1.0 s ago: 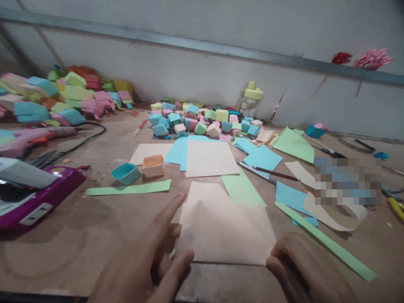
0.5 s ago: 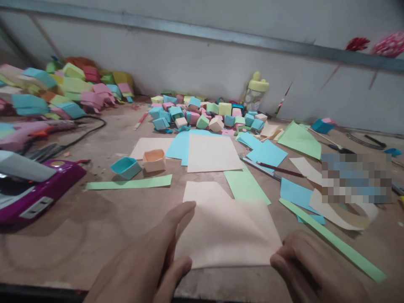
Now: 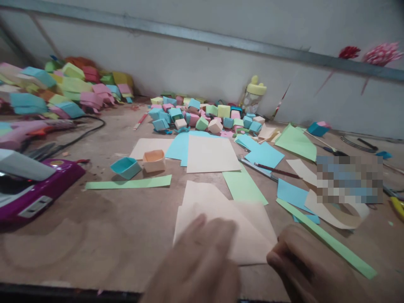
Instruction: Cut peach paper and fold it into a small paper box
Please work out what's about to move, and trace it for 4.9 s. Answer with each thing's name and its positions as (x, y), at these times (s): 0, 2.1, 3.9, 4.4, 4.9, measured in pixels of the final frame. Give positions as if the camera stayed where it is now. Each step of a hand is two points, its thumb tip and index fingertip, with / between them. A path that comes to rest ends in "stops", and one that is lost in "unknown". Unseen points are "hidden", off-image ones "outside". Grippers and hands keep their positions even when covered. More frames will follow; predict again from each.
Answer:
folded peach paper sheet: (226, 231) (218, 227) (208, 238) (207, 242) (225, 213)
left hand: (222, 263)/(230, 262) (236, 249)/(252, 222) unknown
right hand: (271, 250)/(288, 271) (292, 270)/(279, 249) (274, 245)/(261, 218) (276, 246)/(262, 221) (260, 236)/(260, 220)

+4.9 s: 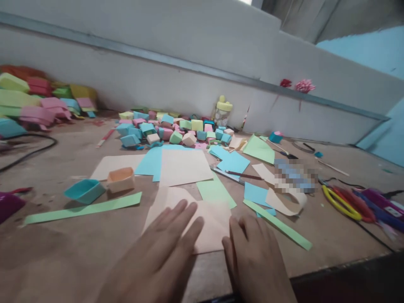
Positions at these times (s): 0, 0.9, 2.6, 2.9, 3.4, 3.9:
folded peach paper sheet: (196, 223) (175, 231) (172, 232) (171, 234) stops
utility knife: (229, 176) (244, 170) (255, 228) (247, 230) (240, 234) (238, 231)
left hand: (180, 255)/(194, 225) (174, 248)/(201, 221) (178, 252)/(208, 232) (182, 253)/(209, 232) (190, 295)/(207, 241) (191, 298)/(208, 243)
right hand: (230, 238)/(230, 223) (264, 172)/(257, 174) (281, 230)/(277, 237) (262, 219)/(274, 237) (254, 229)/(269, 242) (250, 221)/(265, 233)

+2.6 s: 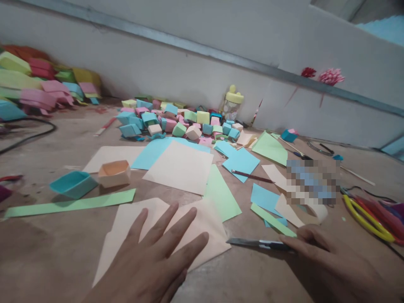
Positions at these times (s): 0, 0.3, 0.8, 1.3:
utility knife: (265, 245) (255, 246) (246, 248) (243, 246)
left hand: (174, 261)/(208, 242) (178, 262)/(210, 243) outside/(206, 253) outside/(208, 254)
right hand: (298, 250)/(290, 256) (274, 233)/(286, 255) (262, 242)/(280, 259) (259, 233)/(275, 248)

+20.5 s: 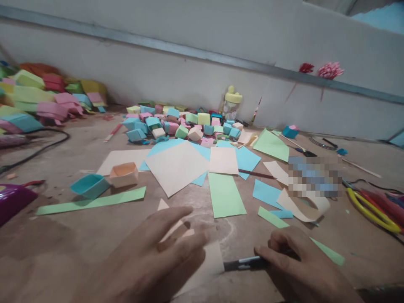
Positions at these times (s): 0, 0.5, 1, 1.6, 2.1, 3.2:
utility knife: (245, 263) (244, 265) (249, 268) (244, 265) (244, 273) (281, 231)
right hand: (260, 244)/(276, 260) (259, 252)/(278, 265) (261, 255)/(284, 271) (260, 252)/(284, 265) (257, 258)/(280, 268) (307, 247)/(293, 234)

